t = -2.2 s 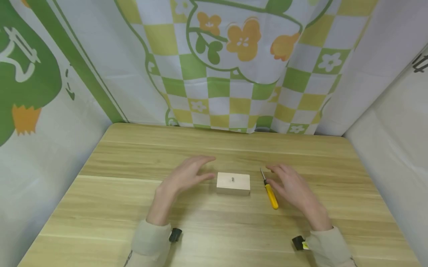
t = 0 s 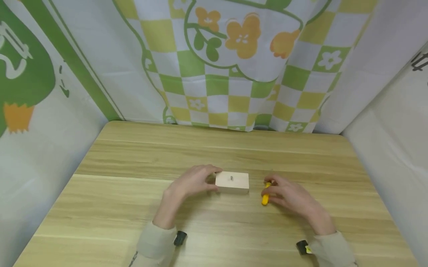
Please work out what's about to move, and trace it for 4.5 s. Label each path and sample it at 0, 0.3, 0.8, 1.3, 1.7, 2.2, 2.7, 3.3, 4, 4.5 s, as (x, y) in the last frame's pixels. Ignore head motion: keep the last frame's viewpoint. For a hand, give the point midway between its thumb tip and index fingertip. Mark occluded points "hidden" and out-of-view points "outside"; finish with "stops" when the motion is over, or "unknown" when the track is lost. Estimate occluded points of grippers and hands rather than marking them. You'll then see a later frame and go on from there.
yellow-handled screwdriver: (267, 190) (266, 189) (264, 187) (263, 179) (260, 175) (256, 166) (242, 166) (235, 165) stops
right hand: (258, 196) (257, 194) (258, 186) (256, 180) (254, 176) (250, 167) (239, 164) (231, 161) (229, 159) (228, 164)

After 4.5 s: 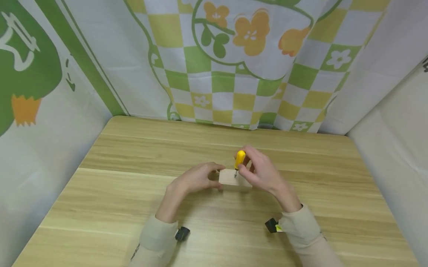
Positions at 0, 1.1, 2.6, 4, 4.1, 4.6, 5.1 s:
wooden block with a screw: (234, 179) (234, 180) (234, 182) stops
left hand: (218, 176) (218, 176) (217, 176) (218, 174) (220, 176) (218, 181) (220, 187)
right hand: (232, 162) (230, 163) (228, 170) (226, 168) (225, 168) (234, 167) (234, 164)

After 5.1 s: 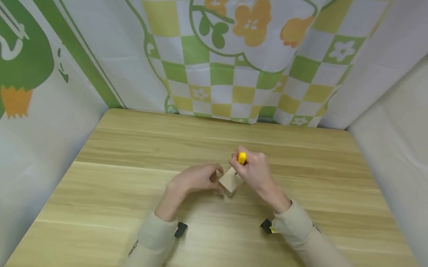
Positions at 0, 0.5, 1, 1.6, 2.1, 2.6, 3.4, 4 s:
wooden block with a screw: (231, 181) (234, 179) (233, 180) (234, 181) (233, 181) (234, 181) (233, 177) (224, 169)
yellow-handled screwdriver: (241, 162) (244, 161) (244, 164) (243, 159) (241, 160) (240, 161) (258, 167) (261, 167)
left hand: (218, 182) (223, 186) (223, 186) (224, 183) (222, 187) (222, 186) (218, 175) (215, 160)
right hand: (232, 159) (233, 160) (233, 163) (231, 158) (226, 152) (228, 156) (252, 168) (258, 169)

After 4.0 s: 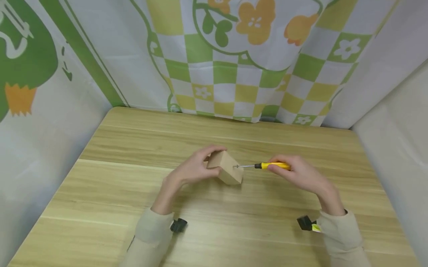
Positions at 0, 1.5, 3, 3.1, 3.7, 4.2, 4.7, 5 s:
wooden block with a screw: (227, 168) (216, 162) (217, 171) (216, 171) (221, 161) (218, 161) (219, 176) (215, 173)
yellow-handled screwdriver: (263, 166) (258, 171) (259, 179) (258, 179) (257, 178) (257, 178) (261, 181) (259, 178)
left hand: (218, 159) (216, 145) (219, 152) (220, 153) (223, 157) (220, 156) (222, 153) (219, 151)
right hand: (261, 169) (254, 173) (251, 183) (250, 184) (251, 182) (253, 185) (257, 185) (250, 182)

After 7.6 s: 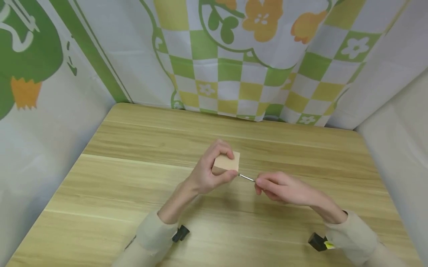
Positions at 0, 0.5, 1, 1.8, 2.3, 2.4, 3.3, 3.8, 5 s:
wooden block with a screw: (226, 165) (223, 162) (220, 173) (219, 167) (224, 165) (223, 164) (222, 176) (222, 183) (228, 167)
yellow-handled screwdriver: (257, 182) (256, 178) (257, 174) (263, 174) (263, 182) (264, 182) (265, 179) (265, 184) (271, 187)
left hand: (228, 164) (225, 158) (222, 149) (220, 152) (226, 163) (224, 161) (224, 153) (224, 161) (229, 166)
right hand: (252, 186) (250, 181) (253, 176) (255, 179) (257, 187) (257, 189) (260, 181) (258, 177) (269, 193)

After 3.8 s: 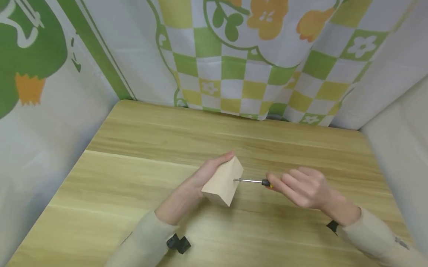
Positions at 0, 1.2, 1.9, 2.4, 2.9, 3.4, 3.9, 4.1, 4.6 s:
wooden block with a screw: (224, 182) (231, 166) (225, 170) (226, 176) (228, 172) (228, 172) (233, 172) (229, 168) (225, 179)
yellow-handled screwdriver: (268, 183) (274, 187) (272, 185) (272, 179) (277, 178) (277, 184) (271, 191) (271, 190) (269, 182)
left hand: (227, 160) (232, 164) (228, 159) (226, 152) (227, 152) (228, 158) (234, 173) (231, 171) (226, 157)
right hand: (261, 176) (272, 193) (268, 193) (268, 179) (270, 186) (272, 191) (271, 197) (265, 199) (265, 184)

